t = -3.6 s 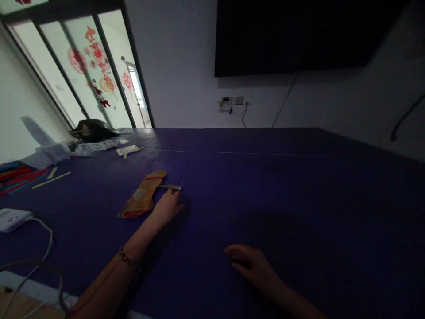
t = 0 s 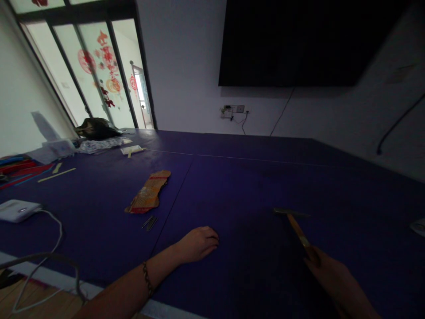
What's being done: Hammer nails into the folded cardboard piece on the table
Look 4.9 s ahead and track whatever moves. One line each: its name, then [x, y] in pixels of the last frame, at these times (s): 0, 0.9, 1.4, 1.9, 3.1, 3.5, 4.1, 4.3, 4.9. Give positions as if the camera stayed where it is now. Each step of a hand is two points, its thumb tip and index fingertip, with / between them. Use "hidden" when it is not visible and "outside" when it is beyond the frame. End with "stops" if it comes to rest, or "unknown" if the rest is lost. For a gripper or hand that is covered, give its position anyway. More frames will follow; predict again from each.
bunch of metal nails: [149, 223] [149, 223] [149, 223] [149, 223] hidden hidden [202, 227] [206, 231] [212, 235]
left hand: [217, 249]/[219, 248] [216, 252]/[220, 248] [216, 252]/[220, 248] [216, 250]/[220, 248] [154, 225]/[152, 221] [168, 222]/[170, 220] [205, 233]/[204, 231] [209, 235]/[210, 232] [204, 227]/[208, 227]

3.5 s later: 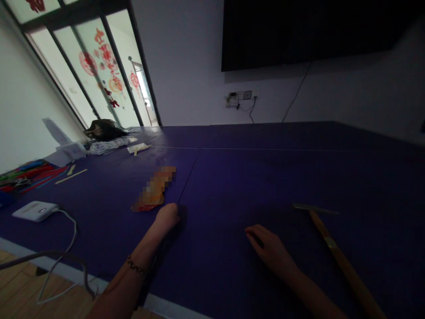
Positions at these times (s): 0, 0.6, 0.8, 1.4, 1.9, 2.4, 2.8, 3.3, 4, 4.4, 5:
bunch of metal nails: hidden [209, 224] [213, 228] [220, 232] [224, 231] [224, 233] [221, 234] [223, 239] [224, 239] [227, 243] [225, 248]
left hand: [176, 219]/[177, 216] [213, 229]/[212, 227] [217, 231]/[218, 228] [212, 223]/[216, 223] [220, 237]/[222, 230] [219, 235]/[223, 234] [216, 232]/[219, 239] [217, 236]/[220, 235] [220, 236]/[223, 239] [224, 239]/[225, 243] [221, 231]/[226, 228]
right hand: [249, 235]/[242, 235] [248, 235]/[242, 234] [248, 235]/[241, 235] [230, 264]/[216, 258] [241, 248]/[230, 247] [235, 257]/[223, 250] [228, 273]/[217, 260] [230, 273]/[223, 281] [235, 258]/[225, 258] [237, 253]/[225, 245] [232, 267]/[223, 243]

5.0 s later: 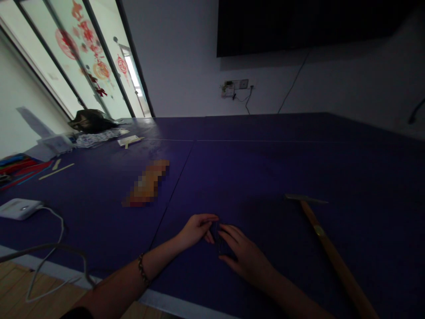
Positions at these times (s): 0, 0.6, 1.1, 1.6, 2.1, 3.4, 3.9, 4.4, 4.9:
folded brown cardboard piece: [147, 183] [147, 183] [147, 183] [147, 183] [147, 183] [147, 183] [148, 181] [186, 192] [240, 207]
left hand: [214, 223]/[219, 219] [213, 223]/[217, 216] [214, 225]/[220, 221] [215, 226]/[221, 226] [213, 223]/[217, 225] [200, 207]/[204, 205] [161, 188]/[151, 185] unknown
right hand: [225, 257]/[216, 235] [227, 248]/[218, 230] [232, 238]/[222, 225] [232, 239]/[222, 227] [232, 241]/[221, 230] [239, 232]/[230, 224] [239, 229]/[232, 222] [239, 228]/[231, 221] [247, 218]/[240, 203]

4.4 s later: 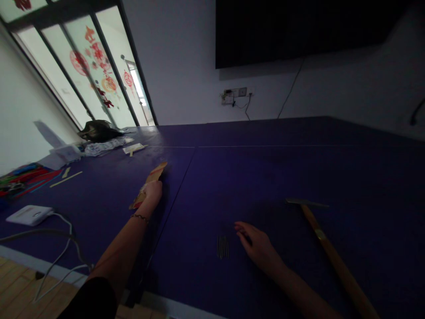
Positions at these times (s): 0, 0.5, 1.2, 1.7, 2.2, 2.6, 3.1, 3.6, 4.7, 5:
folded brown cardboard piece: [188, 197] [240, 211] [236, 213] [236, 213] [236, 213] [236, 213] [236, 213] [235, 213] [239, 221] [242, 223]
bunch of metal nails: [222, 247] [222, 247] hidden hidden hidden [160, 216] stops
right hand: [240, 233]/[232, 226] [247, 223]/[240, 208] [241, 228]/[236, 216] [240, 228]/[235, 215] [241, 229]/[235, 216] [242, 229]/[236, 216] [241, 229]/[235, 216] [241, 230]/[235, 216] [251, 230]/[249, 223] [320, 249]/[331, 259]

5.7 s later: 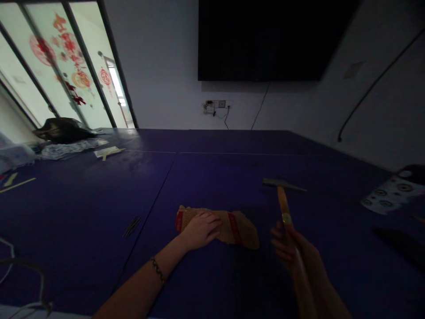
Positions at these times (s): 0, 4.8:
wooden-handled hammer: [290, 231] [265, 237]
right hand: [279, 224]/[275, 226] [255, 227]/[262, 237]

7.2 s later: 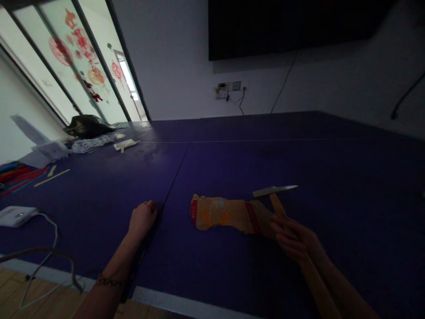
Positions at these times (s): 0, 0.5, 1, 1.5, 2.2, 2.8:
single metal nail: hidden hidden [162, 204] [170, 205] [207, 208] [216, 185]
left hand: [155, 209]/[155, 211] [156, 214]/[158, 215] [162, 206]/[163, 207] [168, 204]/[166, 203] [206, 208]/[204, 204] [216, 180]/[213, 191]
right hand: [279, 220]/[282, 226] [277, 220]/[281, 226] [278, 221]/[281, 226] [277, 221]/[279, 225] [277, 219]/[281, 225] [273, 225]/[273, 225]

